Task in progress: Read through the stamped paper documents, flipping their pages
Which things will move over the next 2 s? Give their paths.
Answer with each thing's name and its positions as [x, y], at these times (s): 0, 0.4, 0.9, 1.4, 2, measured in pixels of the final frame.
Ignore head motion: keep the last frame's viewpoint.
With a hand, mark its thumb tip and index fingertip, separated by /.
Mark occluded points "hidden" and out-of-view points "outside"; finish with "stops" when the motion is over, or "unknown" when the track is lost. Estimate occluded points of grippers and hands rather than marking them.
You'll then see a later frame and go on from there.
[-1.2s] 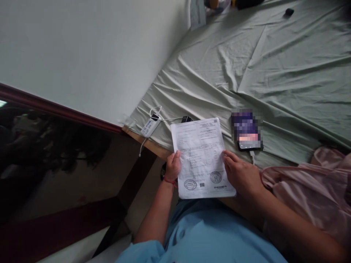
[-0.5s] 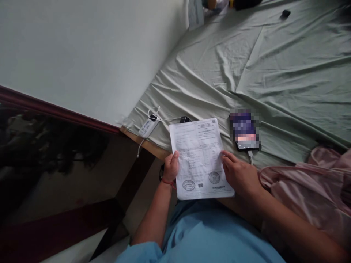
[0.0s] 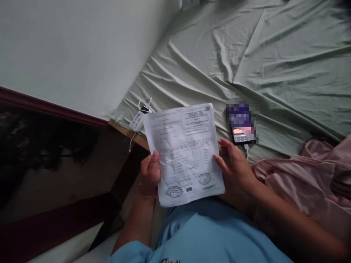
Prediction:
stamped white paper documents: [184, 154] [191, 151] [202, 151] [197, 152] [193, 150]
right hand: [216, 156]/[218, 140] [220, 152]/[212, 150] [223, 149]/[220, 149] [220, 150]/[219, 151] [221, 153]/[221, 155]

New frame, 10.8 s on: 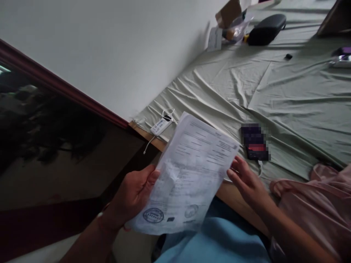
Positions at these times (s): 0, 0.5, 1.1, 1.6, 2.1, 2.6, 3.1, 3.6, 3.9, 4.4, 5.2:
stamped white paper documents: [186, 178] [213, 172] [216, 177] [216, 177] [218, 178] [219, 180] [221, 179] [220, 182] [221, 183] [221, 183] [216, 177]
left hand: [158, 172]/[151, 187] [184, 170]/[190, 176] [183, 154]/[189, 156] [186, 154]/[191, 153] [187, 150]/[193, 149] [190, 148]/[189, 141] [188, 144]/[190, 146] [189, 143]/[191, 145] [193, 143]/[195, 141] [189, 145]/[193, 145] [193, 146]/[193, 148]
right hand: [229, 170]/[228, 156] [230, 160]/[228, 158] [231, 162]/[231, 166] [230, 157]/[225, 157] [230, 160]/[230, 162] [230, 160]/[225, 159] [229, 161]/[224, 161] [233, 154]/[232, 160] [220, 147]/[215, 140] [204, 143]/[204, 148] [208, 137]/[208, 142]

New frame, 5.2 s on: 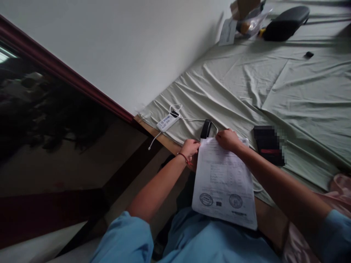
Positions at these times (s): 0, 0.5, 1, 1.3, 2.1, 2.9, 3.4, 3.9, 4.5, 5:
stamped white paper documents: [225, 179] [223, 180] [224, 188] [224, 189] [232, 170] [223, 157] [222, 158] [219, 155] stops
left hand: [201, 146]/[202, 147] [203, 144]/[203, 145] [203, 147]/[201, 151] [199, 151]/[200, 152] [203, 152]/[206, 158] [200, 153]/[199, 162] [200, 152]/[198, 160] [199, 151]/[200, 156] stops
right hand: [218, 136]/[217, 141] [215, 135]/[202, 132] [214, 134]/[203, 131] [245, 154]/[251, 138] [252, 161]/[244, 162] [247, 166]/[243, 161] [248, 167]/[244, 164] [247, 168]/[243, 165] [246, 168]/[243, 163] [244, 168]/[240, 161]

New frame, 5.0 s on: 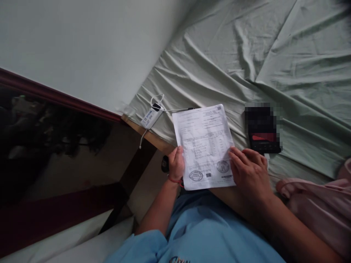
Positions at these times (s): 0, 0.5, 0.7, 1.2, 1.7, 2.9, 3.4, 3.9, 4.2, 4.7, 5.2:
right hand: [232, 160]/[228, 153] [234, 160]/[230, 156] [234, 160]/[231, 156] [235, 159]/[231, 156] [235, 159]/[231, 156] [235, 161]/[231, 157] [236, 161]/[231, 157] [236, 161]/[230, 157] [235, 160]/[231, 157] [235, 161]/[231, 157] [238, 160]/[239, 148]

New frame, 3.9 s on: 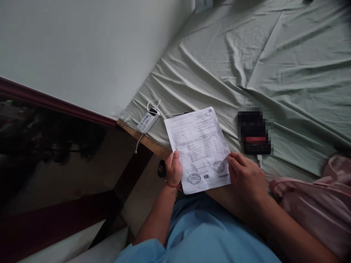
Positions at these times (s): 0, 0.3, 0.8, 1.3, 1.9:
right hand: [231, 163]/[226, 159] [230, 162]/[226, 159] [230, 163]/[226, 159] [233, 162]/[234, 151] [231, 165]/[234, 162]

